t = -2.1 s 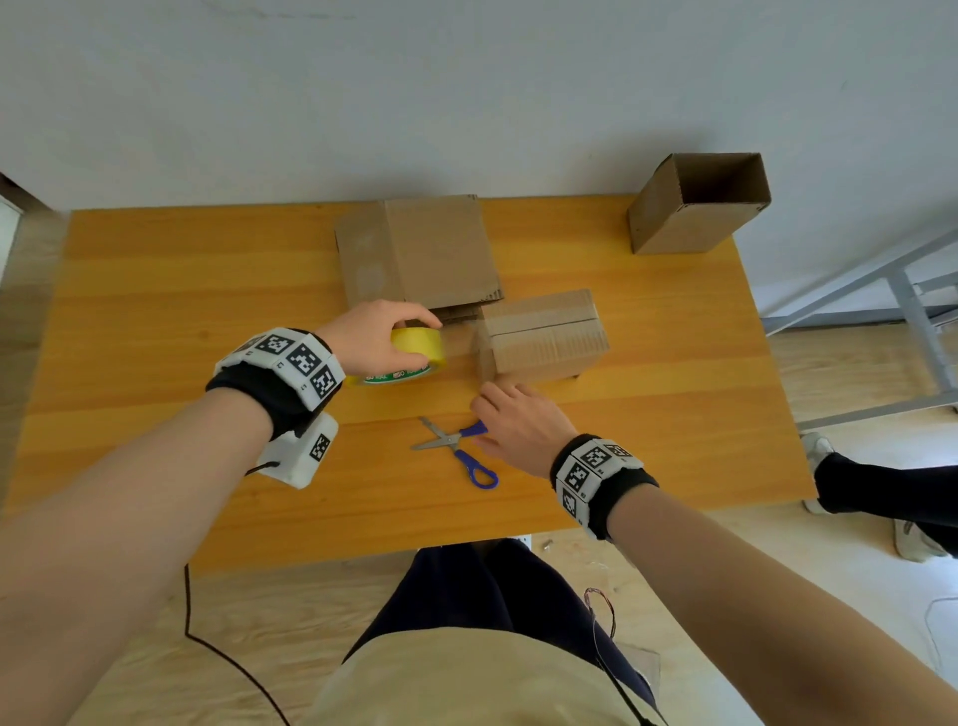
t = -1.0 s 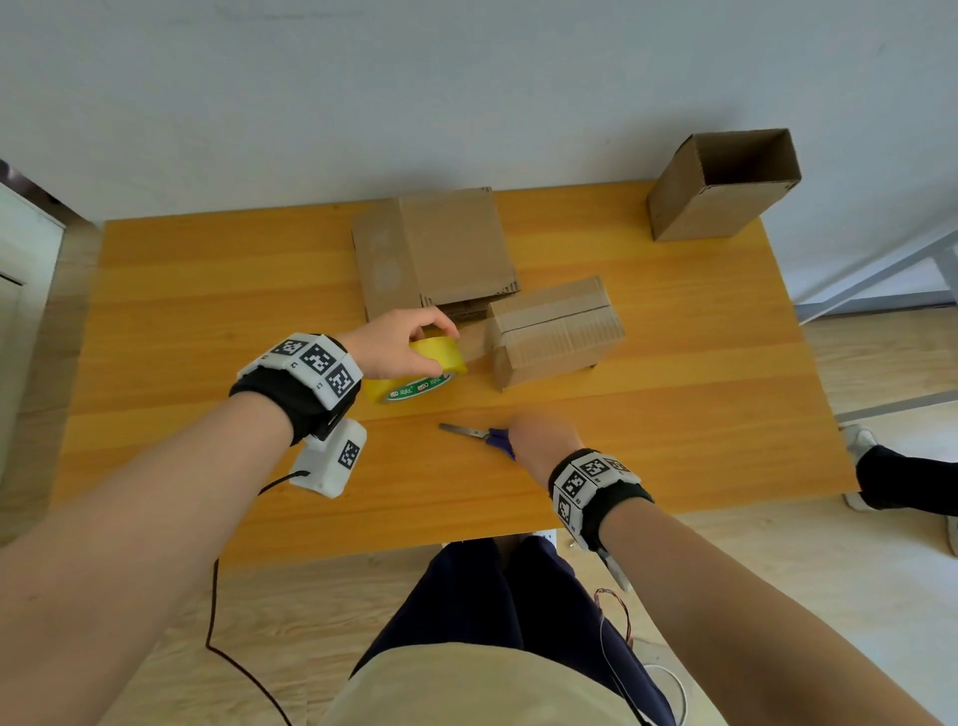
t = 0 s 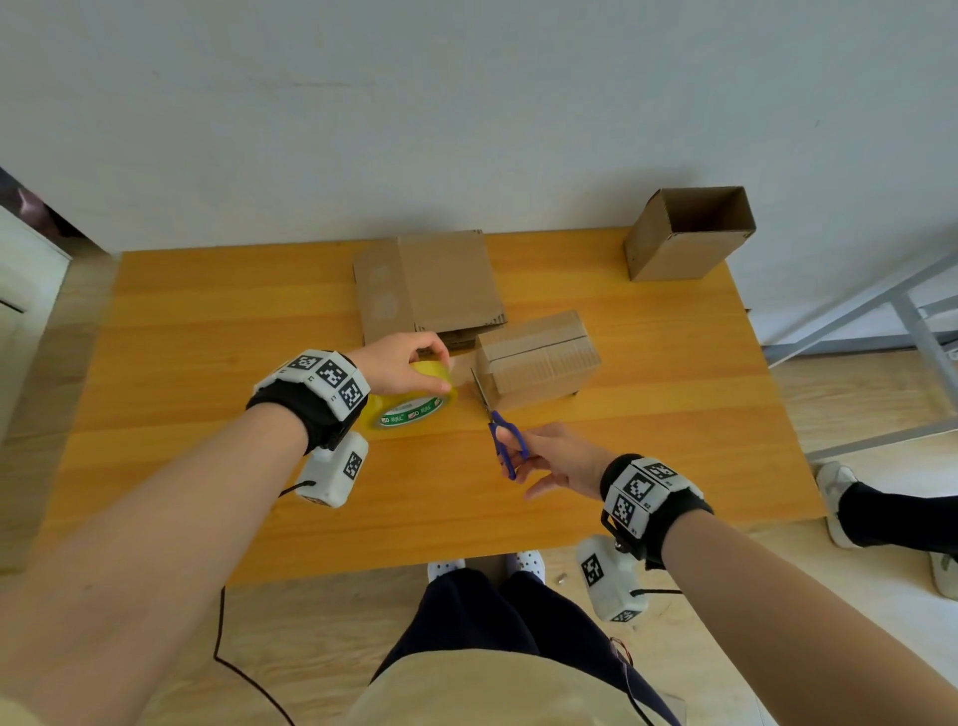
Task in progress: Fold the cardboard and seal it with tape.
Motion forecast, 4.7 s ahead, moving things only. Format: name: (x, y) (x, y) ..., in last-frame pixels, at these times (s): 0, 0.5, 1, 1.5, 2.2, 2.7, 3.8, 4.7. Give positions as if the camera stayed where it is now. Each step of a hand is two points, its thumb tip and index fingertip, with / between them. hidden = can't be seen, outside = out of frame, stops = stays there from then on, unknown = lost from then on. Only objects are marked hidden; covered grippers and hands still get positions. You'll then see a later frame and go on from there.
yellow tape roll: (410, 395) (409, 400) (407, 401) (397, 394) (387, 405) (419, 408) stops
blue-handled scissors: (497, 421) (494, 408) (493, 407) (490, 409) (496, 415) (494, 419) (490, 419) (503, 445)
small cardboard box: (536, 359) (536, 359) (536, 359) (536, 359) (536, 359) (536, 359) (531, 339) (534, 319)
left hand: (454, 387)/(451, 367) (454, 389)/(451, 369) (452, 390)/(449, 369) (440, 396)/(440, 369) (421, 382)/(407, 386) (436, 429)/(436, 380) (415, 369)/(466, 342) (509, 389)/(483, 338)
right hand: (494, 428)/(496, 460) (491, 408)/(490, 445) (488, 410)/(489, 443) (488, 419)/(498, 444) (490, 430)/(506, 448) (486, 432)/(504, 449) (481, 446)/(509, 453) (529, 449)/(531, 440)

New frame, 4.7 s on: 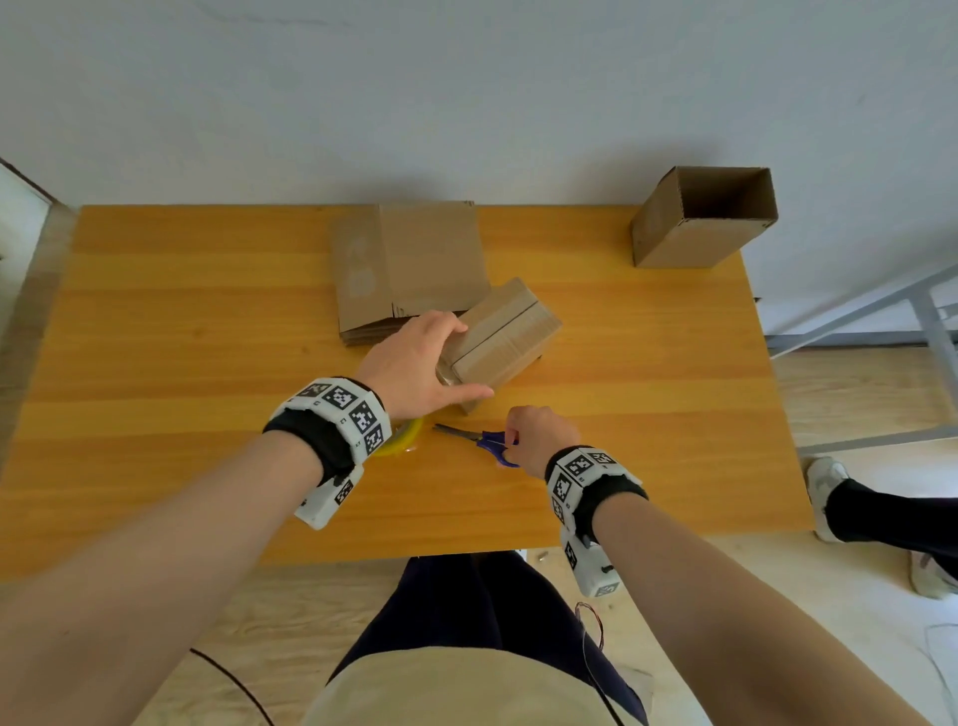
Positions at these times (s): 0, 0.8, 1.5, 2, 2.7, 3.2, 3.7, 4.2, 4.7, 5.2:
small cardboard box: (501, 338) (494, 345) (497, 343) (498, 339) (493, 340) (494, 341) (506, 360) (561, 368) (623, 337) (706, 295)
left hand: (488, 387)/(465, 327) (459, 376)/(475, 311) (475, 360)/(457, 307) (466, 338)/(427, 307) (433, 315)/(429, 312) (429, 312)/(425, 310) (439, 322)/(444, 337) (508, 324)/(518, 332) (582, 278)/(586, 287) (688, 284)/(678, 263)
right hand: (510, 446)/(513, 436) (499, 433)/(500, 431) (497, 365)/(505, 321) (508, 351)/(559, 307) (539, 308)/(547, 330) (547, 307)/(548, 333) (579, 307)/(558, 340) (631, 345)/(621, 337) (710, 309)/(692, 313) (789, 293)/(776, 285)

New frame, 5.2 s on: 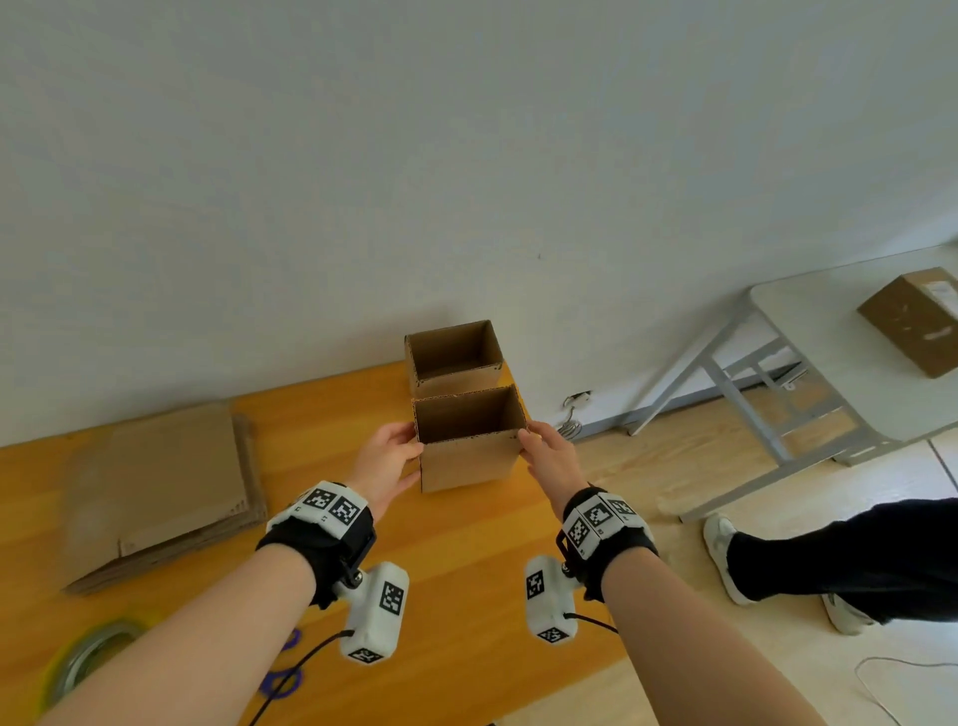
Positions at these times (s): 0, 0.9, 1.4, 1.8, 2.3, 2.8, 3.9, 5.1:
small cardboard box: (470, 437) (474, 422) (485, 417) stops
small cardboard box: (157, 488) (157, 488) (157, 488) (157, 488) (154, 483) (171, 486) (329, 531) (305, 540)
left hand: (422, 447)/(419, 423) (371, 449)/(377, 430) (182, 485)/(190, 490) (54, 537)/(75, 528) (99, 525)/(84, 519) (104, 536)/(90, 516) (240, 566)/(232, 558) (227, 592)/(249, 546)
right hand: (518, 429)/(517, 420) (495, 411)/(498, 382) (327, 444)/(334, 419) (206, 480)/(224, 452) (200, 481)/(243, 444) (238, 474)/(270, 456) (398, 529)/(403, 520) (358, 556)/(362, 535)

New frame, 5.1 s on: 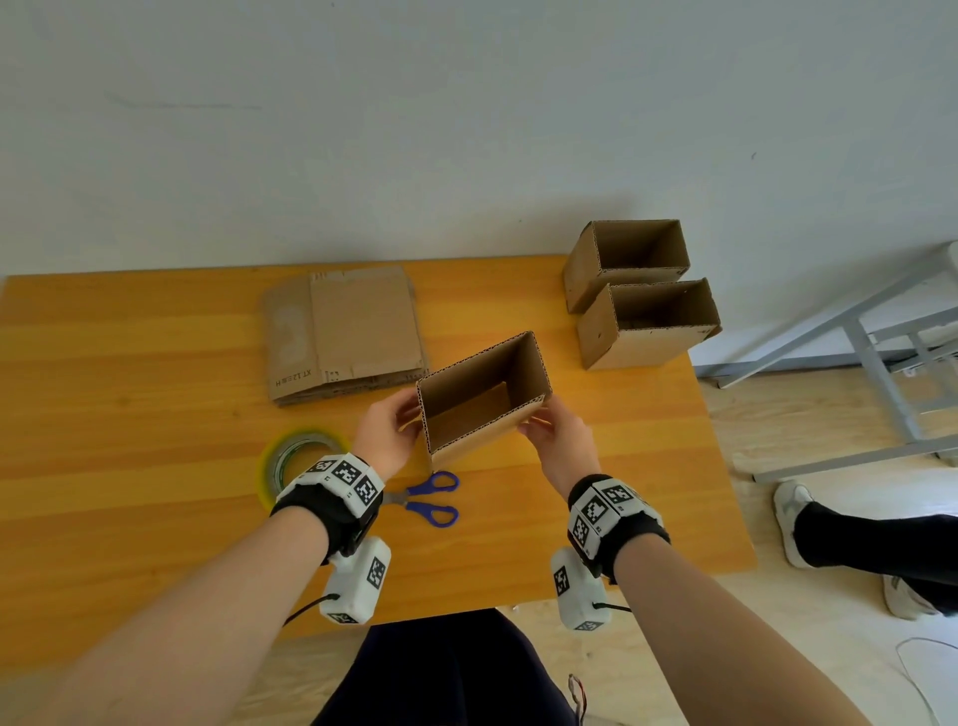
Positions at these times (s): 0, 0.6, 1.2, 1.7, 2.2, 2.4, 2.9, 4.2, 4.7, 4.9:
small cardboard box: (481, 398) (481, 401) (469, 398) (463, 398) (463, 397) (462, 396) (463, 403) stops
left hand: (412, 426)/(430, 393) (412, 386)/(420, 378) (408, 380)/(422, 385) (409, 382)/(409, 355) (407, 381)/(410, 358) (413, 376)/(413, 349) (433, 405)/(417, 351) (439, 392)/(445, 377) stops
right hand: (527, 422)/(528, 406) (545, 415)/(530, 410) (535, 388)/(519, 390) (521, 386)/(512, 385) (518, 381)/(510, 385) (513, 381)/(516, 375) (512, 393)/(519, 383) (500, 392)/(491, 376) (497, 405)/(493, 370) (496, 403)/(479, 370)

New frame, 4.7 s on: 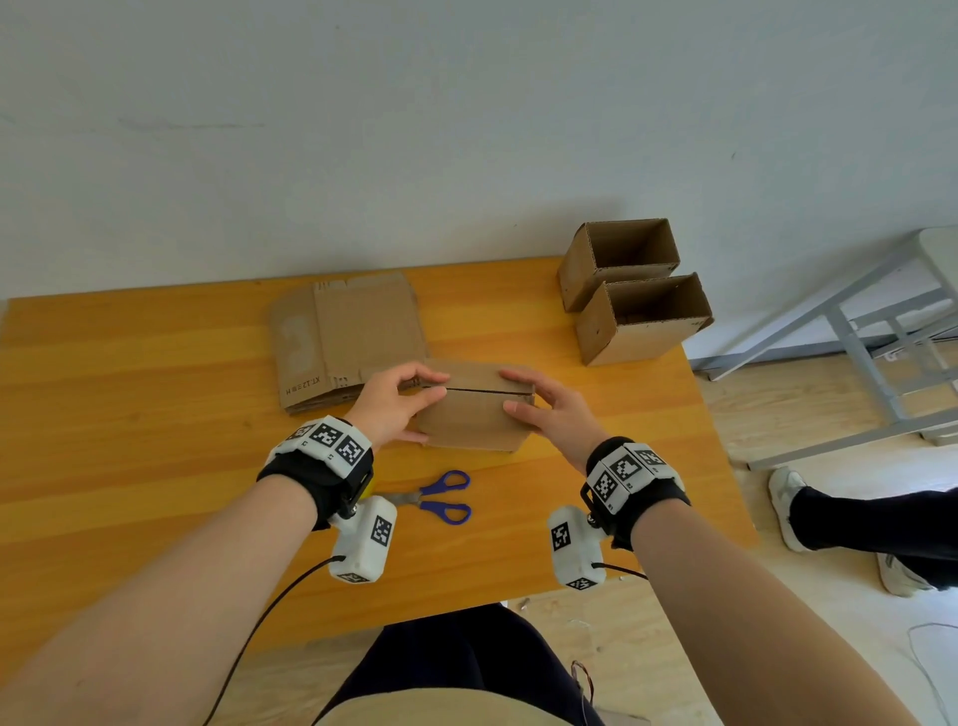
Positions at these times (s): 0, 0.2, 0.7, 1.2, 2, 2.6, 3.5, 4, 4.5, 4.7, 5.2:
yellow tape roll: (335, 476) (335, 476) (335, 476) (296, 495) (320, 453) (392, 423) (460, 385) (462, 380) (440, 374) (433, 370) (427, 362)
left hand: (445, 390)/(449, 382) (444, 387)/(449, 381) (415, 402)/(423, 373) (363, 532)/(369, 476) (361, 449)/(386, 405) (433, 389)/(455, 353) (469, 382)/(477, 358) (476, 376)/(468, 330) (415, 411)/(421, 358) (405, 396)/(419, 359) (408, 345)/(413, 302)
right hand: (505, 402)/(499, 368) (504, 399)/(486, 369) (468, 420)/(458, 372) (469, 420)/(460, 375) (471, 421)/(459, 380) (470, 381)/(458, 367) (489, 367)/(486, 372) (487, 365)/(501, 377) (497, 365)/(503, 374) stops

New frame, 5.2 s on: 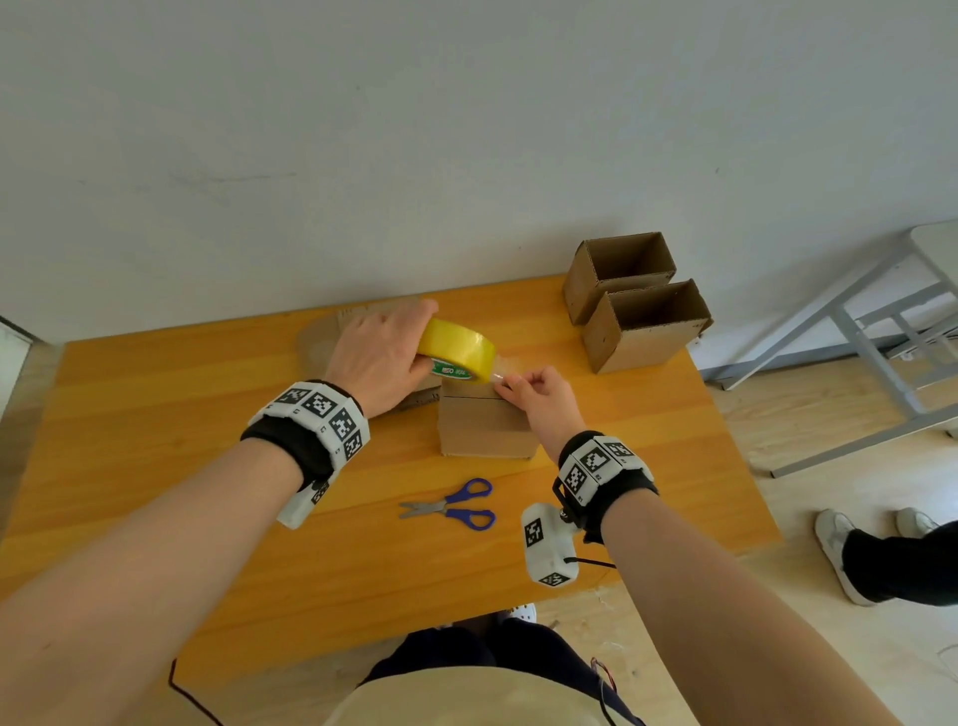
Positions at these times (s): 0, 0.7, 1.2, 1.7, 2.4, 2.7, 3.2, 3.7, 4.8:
yellow tape roll: (452, 350) (445, 365) (461, 362) (472, 364) (484, 368) (489, 374) (494, 378) (491, 377) (474, 372)
left hand: (429, 357)/(431, 318) (413, 361)/(428, 303) (440, 354)/(439, 370) (452, 368)/(457, 372) (461, 366)/(452, 375) (468, 374)/(454, 381) (467, 382)/(453, 381) (466, 379)/(455, 370) (448, 371)/(449, 351)
right hand: (511, 373)/(519, 381) (503, 378)/(504, 377) (514, 376)/(518, 377) (533, 377)/(535, 376) (568, 397)/(570, 397) (570, 407)/(566, 409) (559, 402)/(556, 411) (573, 412)/(565, 400) (504, 441)/(534, 370)

